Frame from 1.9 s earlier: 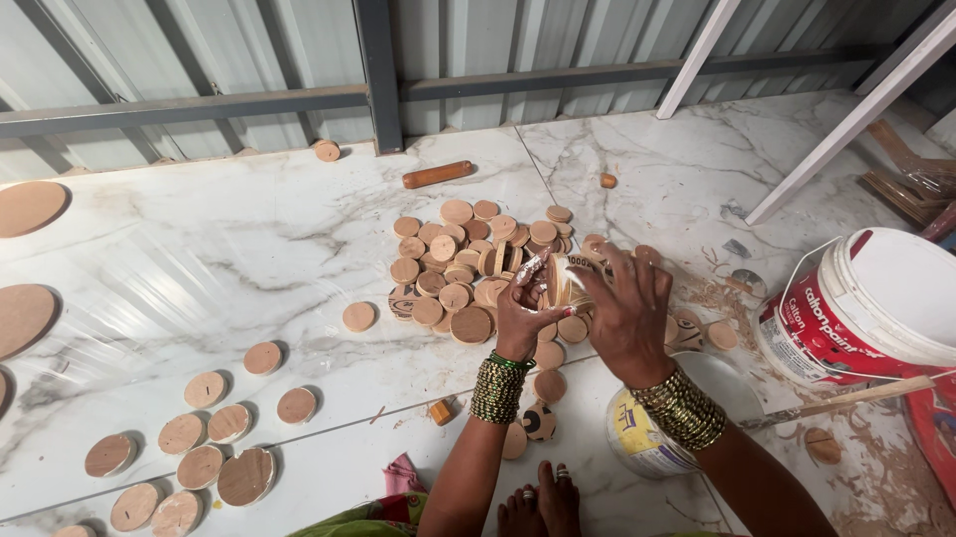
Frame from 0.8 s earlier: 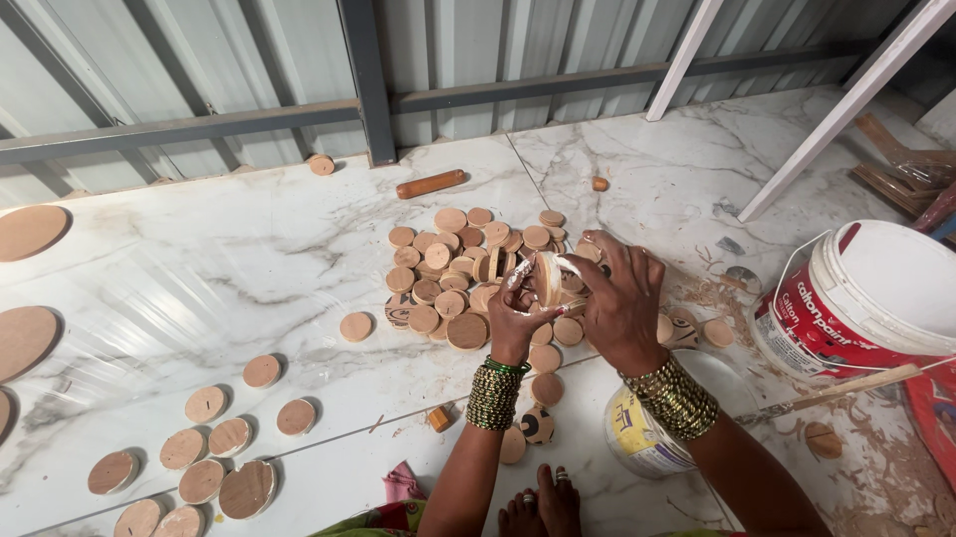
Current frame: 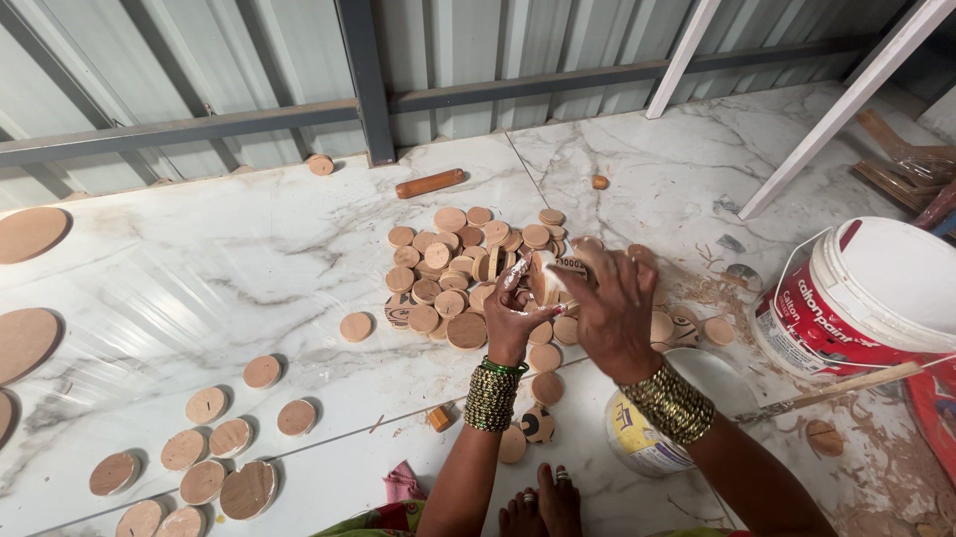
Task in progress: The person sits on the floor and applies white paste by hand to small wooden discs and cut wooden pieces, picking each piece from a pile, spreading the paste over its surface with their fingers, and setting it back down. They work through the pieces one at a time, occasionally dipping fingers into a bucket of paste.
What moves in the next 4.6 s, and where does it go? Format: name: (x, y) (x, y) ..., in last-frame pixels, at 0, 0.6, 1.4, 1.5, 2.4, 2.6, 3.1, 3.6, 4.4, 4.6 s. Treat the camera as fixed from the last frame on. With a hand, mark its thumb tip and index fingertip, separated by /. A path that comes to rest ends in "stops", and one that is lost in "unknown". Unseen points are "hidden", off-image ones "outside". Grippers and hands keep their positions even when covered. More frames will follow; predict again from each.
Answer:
left hand: (560, 309)/(532, 259) (564, 313)/(537, 258) (574, 318)/(552, 263) (571, 316)/(548, 264) (560, 308)/(534, 263) (563, 313)/(537, 264) (562, 312)/(535, 263) (558, 318)/(533, 268) stops
right hand: (585, 290)/(555, 265) (600, 290)/(569, 259) (603, 294)/(574, 260) (596, 298)/(570, 262) (597, 338)/(556, 301) (603, 313)/(569, 275) (611, 324)/(576, 300) (692, 379)/(673, 374) (657, 427)/(639, 420) (663, 424)/(644, 415)

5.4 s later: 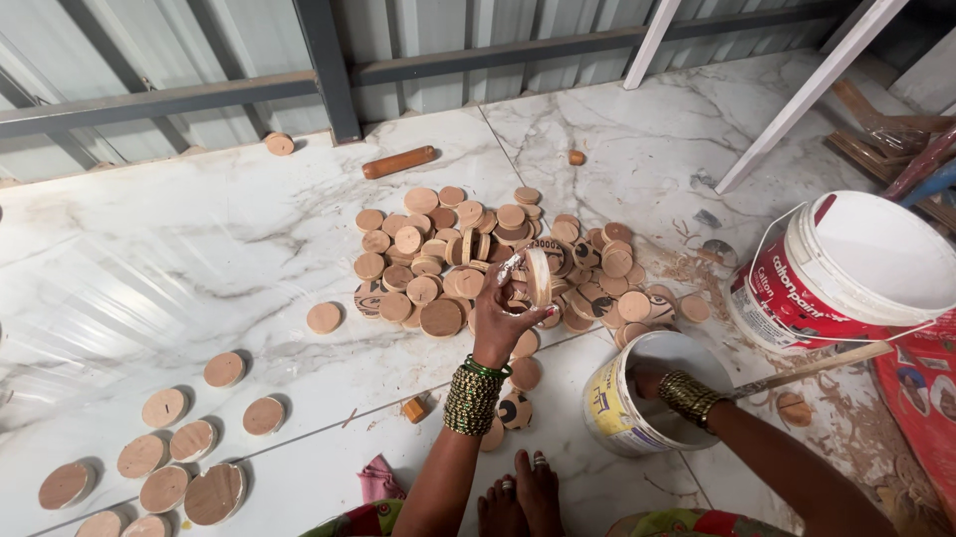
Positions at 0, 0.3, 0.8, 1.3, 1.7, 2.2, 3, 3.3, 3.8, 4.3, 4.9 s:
right hand: (637, 388)/(617, 375) (672, 360)/(652, 345) (637, 274)/(607, 258) (607, 258)/(582, 245) (605, 277)/(575, 254) (616, 288)/(583, 267) (613, 270)/(577, 242) (605, 284)/(577, 263) (585, 298)/(588, 256) (610, 279)/(580, 250) (602, 296)/(570, 273)

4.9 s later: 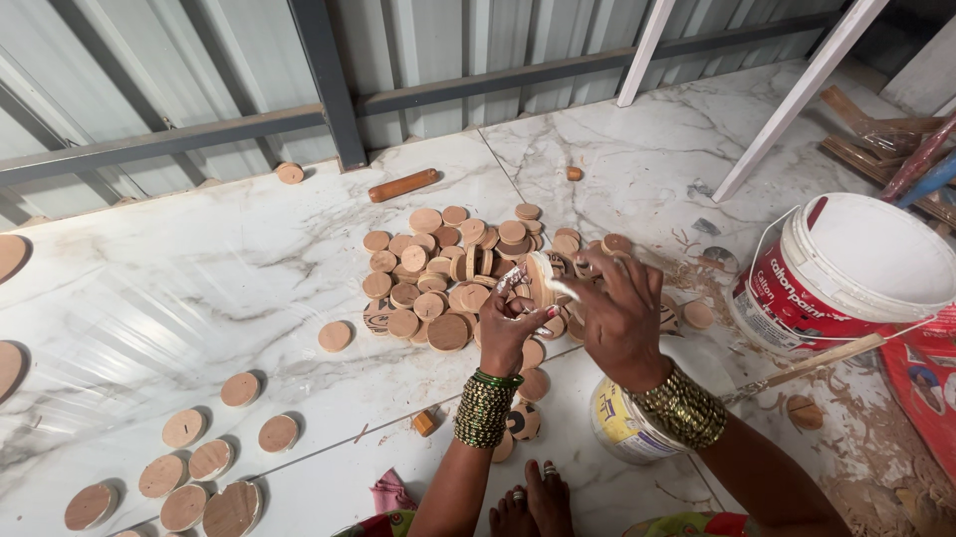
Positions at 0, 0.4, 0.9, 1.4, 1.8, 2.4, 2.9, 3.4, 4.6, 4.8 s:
thick wooden disc with white-pasted rim: (539, 280) (540, 281) (545, 284) (538, 285) (535, 282) (509, 290) (508, 295) stops
left hand: (549, 311)/(529, 268) (551, 313)/(530, 271) (552, 319)/(529, 270) (546, 314)/(530, 268) (532, 303)/(532, 297) (517, 302)/(503, 280) (522, 302)/(505, 290) (520, 304)/(504, 292) (506, 306)/(498, 289) (519, 305)/(499, 294)
right hand: (593, 298)/(560, 277) (582, 298)/(554, 272) (601, 284)/(572, 255) (607, 297)/(579, 263) (601, 298)/(588, 266) (569, 314)/(562, 281) (565, 321)/(554, 280) (555, 324)/(542, 283) (532, 342)/(510, 301) (558, 328)/(540, 288)

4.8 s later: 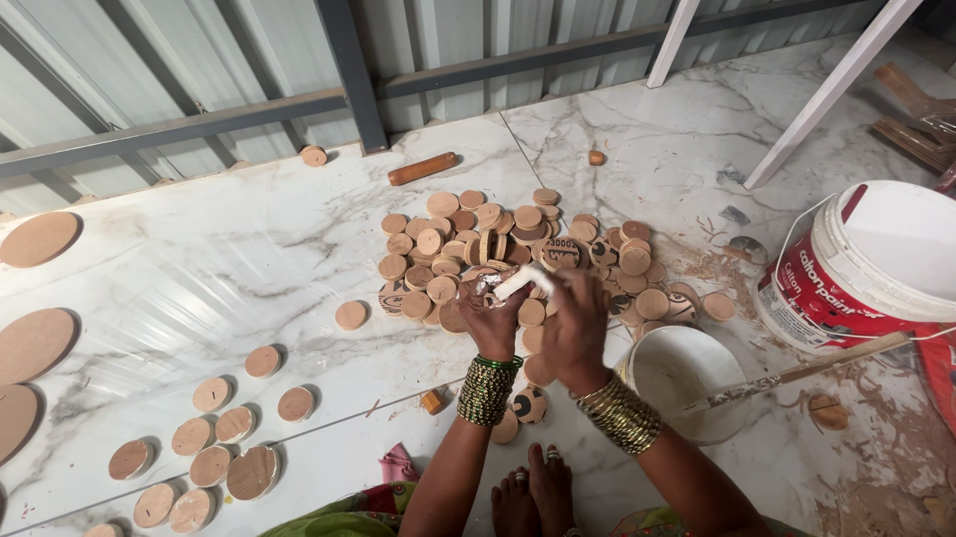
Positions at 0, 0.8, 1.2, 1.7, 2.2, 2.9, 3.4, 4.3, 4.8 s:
right hand: (561, 312)/(544, 271) (571, 300)/(559, 265) (550, 315)/(526, 281) (563, 322)/(544, 279) (559, 310)/(550, 274) (549, 319)/(521, 284) (555, 322)/(524, 288) (567, 306)/(538, 271) (578, 307)/(554, 268)

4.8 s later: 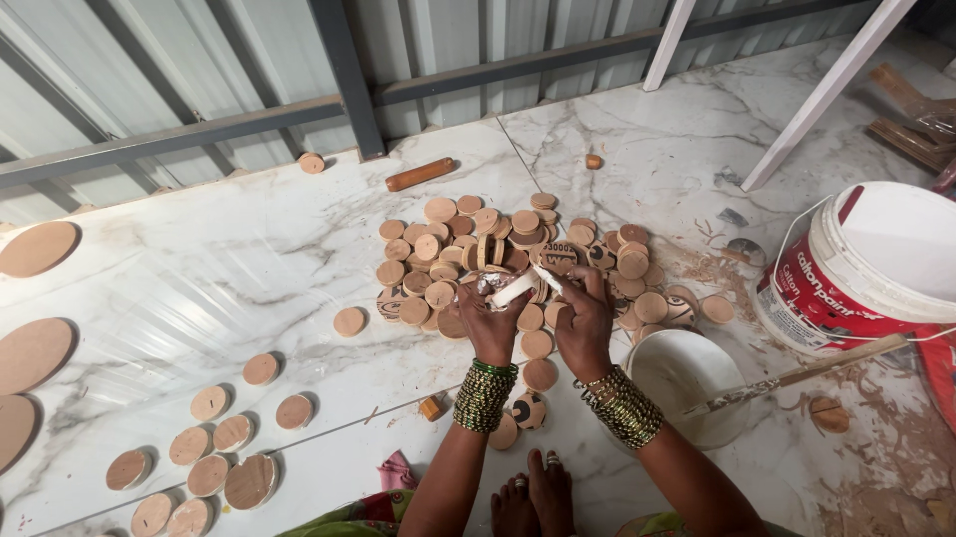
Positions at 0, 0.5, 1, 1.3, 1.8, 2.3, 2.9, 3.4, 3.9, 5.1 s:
right hand: (570, 309)/(546, 271) (555, 311)/(533, 277) (556, 307)/(536, 263) (561, 315)/(536, 274) (581, 308)/(554, 285) (566, 319)/(535, 284) (573, 316)/(546, 275) (571, 316)/(544, 275) (576, 318)/(550, 280) (564, 301)/(567, 263)

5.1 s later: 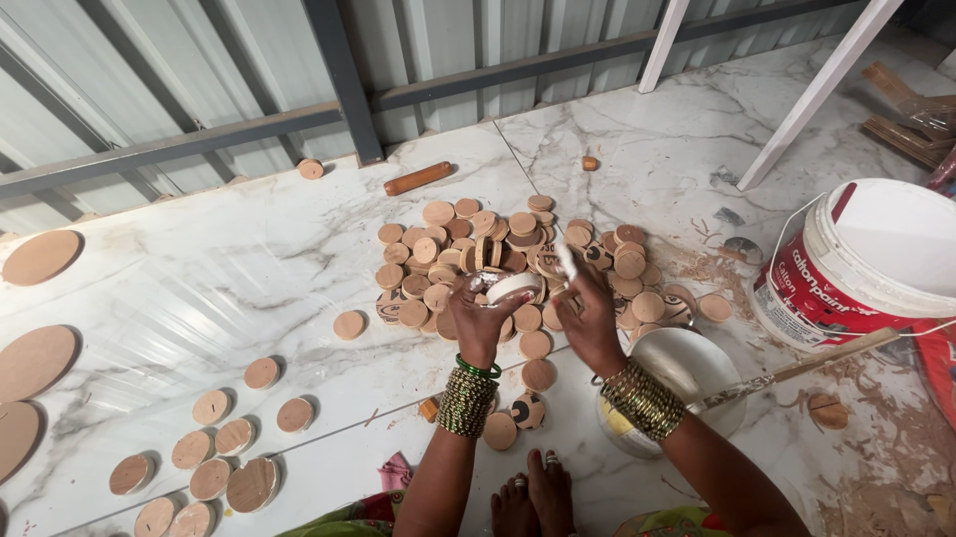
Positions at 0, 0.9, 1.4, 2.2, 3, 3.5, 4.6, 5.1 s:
thick wooden disc with white-pasted rim: (514, 289) (532, 278) (533, 274) (531, 277) (535, 290) (542, 290) (532, 270) (484, 254)
left hand: (528, 297)/(509, 282) (525, 296)/(506, 279) (527, 295)/(505, 282) (533, 293)/(506, 281) (535, 305)/(512, 284) (538, 305)/(522, 287) (524, 290)/(507, 281) (483, 274)/(492, 275)
right hand: (555, 301)/(557, 263) (560, 294)/(525, 275) (579, 303)/(563, 261) (592, 279)/(550, 259) (580, 293)/(545, 272) (593, 303)/(563, 281) (575, 307)/(558, 275) (598, 296)/(572, 266)

